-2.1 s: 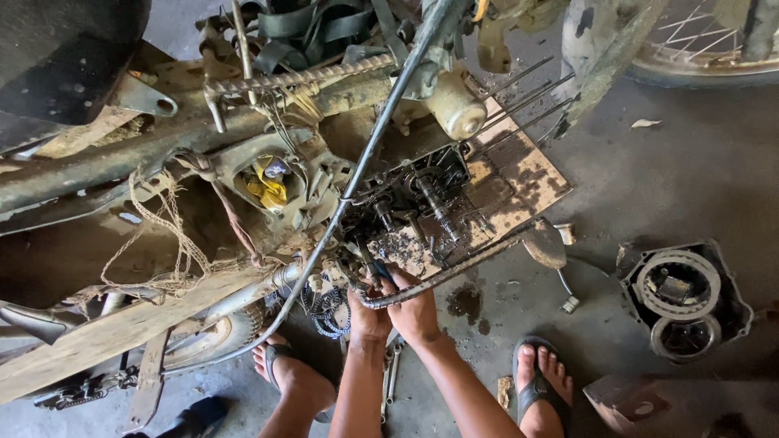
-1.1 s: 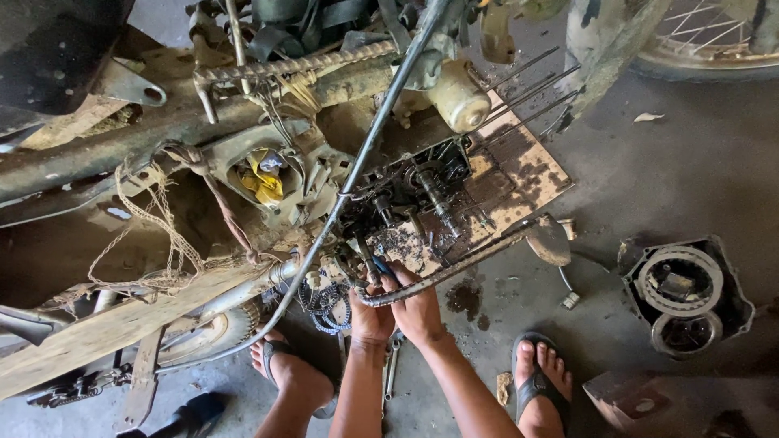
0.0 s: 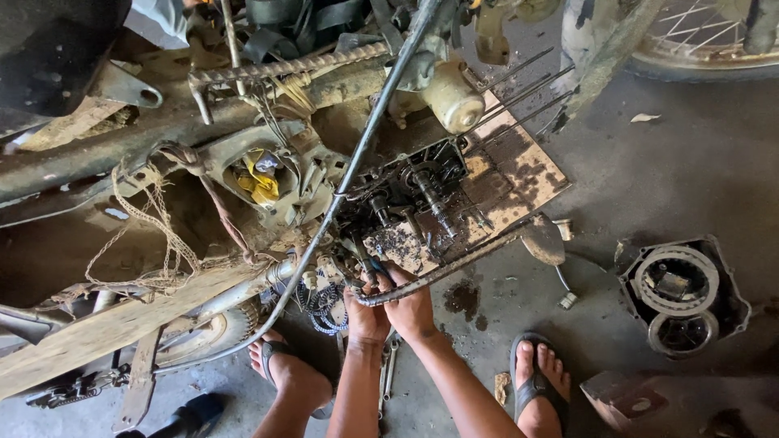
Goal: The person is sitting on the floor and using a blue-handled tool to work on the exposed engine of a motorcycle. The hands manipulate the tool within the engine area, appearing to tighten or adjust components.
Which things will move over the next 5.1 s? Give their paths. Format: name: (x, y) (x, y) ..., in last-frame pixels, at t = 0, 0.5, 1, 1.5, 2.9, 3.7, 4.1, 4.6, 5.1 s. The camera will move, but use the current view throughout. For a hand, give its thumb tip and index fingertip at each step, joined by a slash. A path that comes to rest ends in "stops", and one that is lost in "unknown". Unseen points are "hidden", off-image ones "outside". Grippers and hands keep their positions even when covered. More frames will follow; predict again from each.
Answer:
left hand: (369, 278)/(373, 274) (367, 281)/(376, 273) (365, 278)/(372, 271) (363, 272)/(375, 271) (356, 275)/(377, 269) (356, 280)/(378, 269) (353, 280)/(371, 274) (362, 272)/(371, 265) (364, 281)/(370, 248)

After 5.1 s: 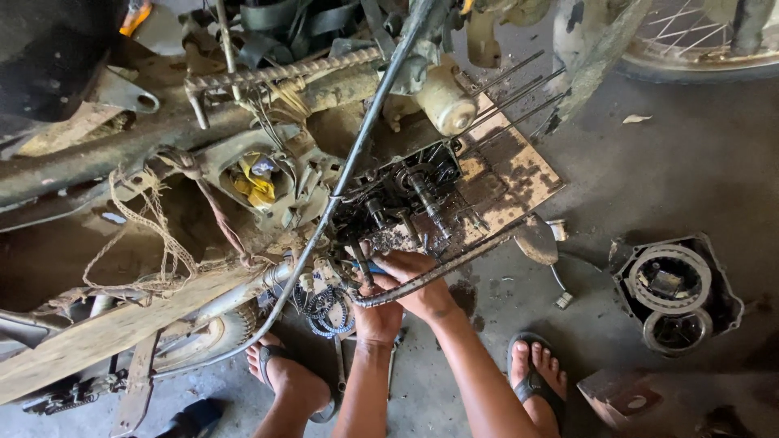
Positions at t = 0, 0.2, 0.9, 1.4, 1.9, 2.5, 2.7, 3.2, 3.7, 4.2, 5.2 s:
blue-handled pliers: (370, 266) (381, 263) (387, 260) (383, 262) (381, 261) (386, 259) (383, 258) (385, 262) (387, 260) (380, 262) (379, 262)
left hand: (363, 283)/(368, 250) (371, 273)/(372, 246) (376, 267)/(381, 264) (373, 268)/(380, 267) (368, 268)/(375, 268) (375, 265)/(385, 265) (374, 266)/(383, 267) (371, 268)/(381, 265) (376, 267)/(381, 265) (370, 269)/(377, 267) (365, 264)/(382, 261)
right hand: (378, 275)/(374, 275) (384, 280)/(380, 266) (391, 273)/(395, 256) (384, 272)/(390, 261) (380, 270)/(385, 264) (383, 269)/(394, 267) (383, 269)/(397, 267) (386, 272)/(396, 268) (386, 270)/(393, 265) (378, 270)/(387, 268) (380, 270)/(385, 263)

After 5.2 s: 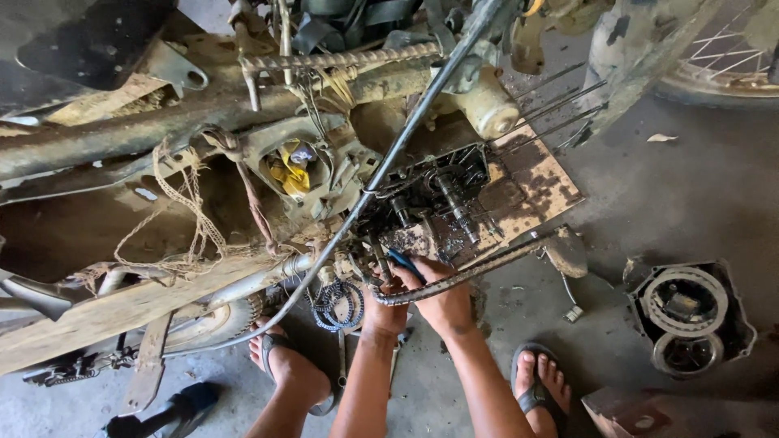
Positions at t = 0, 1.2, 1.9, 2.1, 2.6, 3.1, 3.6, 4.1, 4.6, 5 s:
blue-handled pliers: (399, 259) (400, 260) (400, 259) (402, 258) (398, 259) (406, 280) (402, 267) (398, 266) (386, 264) (393, 266)
left hand: (382, 261)/(398, 259) (384, 265)/(396, 264) (383, 266)/(397, 261) (382, 266)/(394, 263) (380, 266)/(396, 263) (397, 276)/(405, 269) (399, 269)/(407, 258) (390, 268)/(399, 265) (375, 265)/(393, 260) (384, 268)/(396, 262)
right hand: (400, 268)/(404, 261) (397, 269)/(405, 265) (400, 270)/(406, 265) (400, 268)/(407, 255) (396, 268)/(400, 257) (411, 274)/(405, 279) (410, 282)/(406, 267) (407, 275)/(397, 263) (392, 276)/(386, 270) (398, 277)/(388, 266)

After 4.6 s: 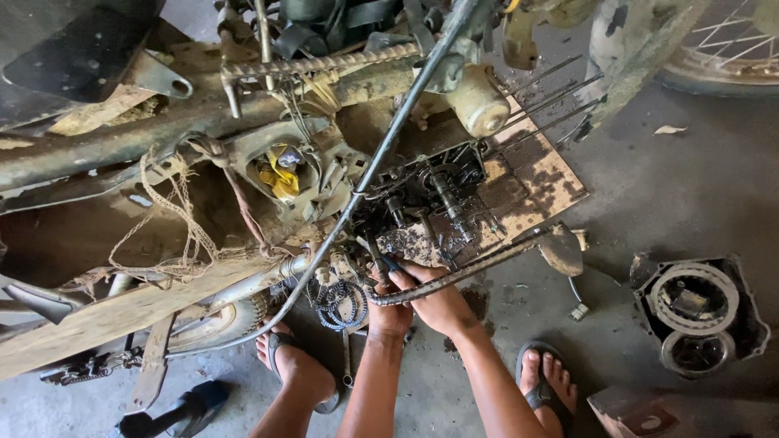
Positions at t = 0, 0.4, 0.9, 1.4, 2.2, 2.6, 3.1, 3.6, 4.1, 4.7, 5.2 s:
blue-handled pliers: (388, 263) (395, 264) (405, 265) stops
left hand: (378, 264)/(397, 259) (387, 267)/(399, 261) (393, 264)/(408, 251) (393, 267)/(410, 258) (385, 270)/(404, 263) (386, 267)/(409, 261) (383, 268)/(402, 256) (394, 265)/(413, 254) (402, 267)/(420, 260) (393, 267)/(418, 263) (390, 271)/(417, 265)
right hand: (395, 274)/(389, 268) (401, 276)/(390, 264) (407, 277)/(410, 265) (411, 277)/(412, 269) (403, 279)/(403, 271) (407, 276)/(408, 271) (401, 276)/(402, 270) (416, 281)/(412, 275) (418, 283)/(422, 277) (408, 286)/(417, 275) (410, 287)/(416, 278)

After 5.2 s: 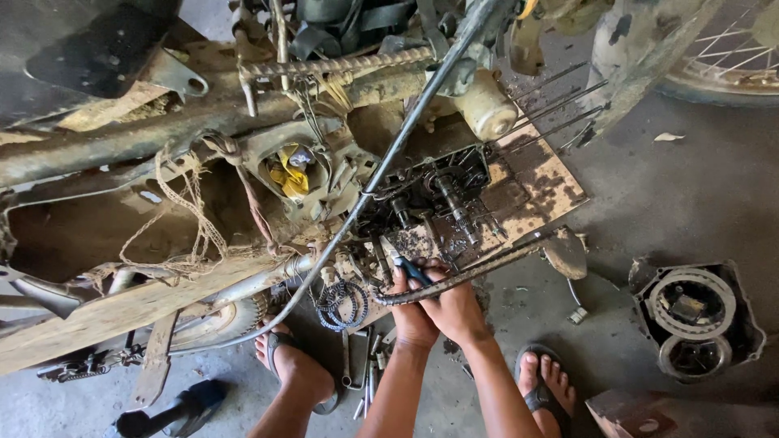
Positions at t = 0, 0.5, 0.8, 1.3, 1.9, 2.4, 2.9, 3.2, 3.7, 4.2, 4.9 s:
left hand: (395, 268)/(422, 262) (403, 268)/(423, 256) (400, 266)/(414, 249) (405, 264)/(411, 245) (406, 260)/(409, 241) (404, 259)/(407, 239) (404, 255)/(408, 236) (404, 255)/(408, 236) (403, 253)/(407, 234) (410, 262)/(413, 236) (405, 258)/(409, 244)
right hand: (415, 285)/(420, 276) (410, 284)/(410, 277) (407, 283)/(409, 280) (407, 278)/(407, 282) (405, 276)/(406, 276) (403, 274)/(405, 273) (407, 272)/(410, 273) (406, 271)/(405, 272) (408, 270)/(406, 266) (407, 278)/(415, 268) (406, 274)/(408, 277)

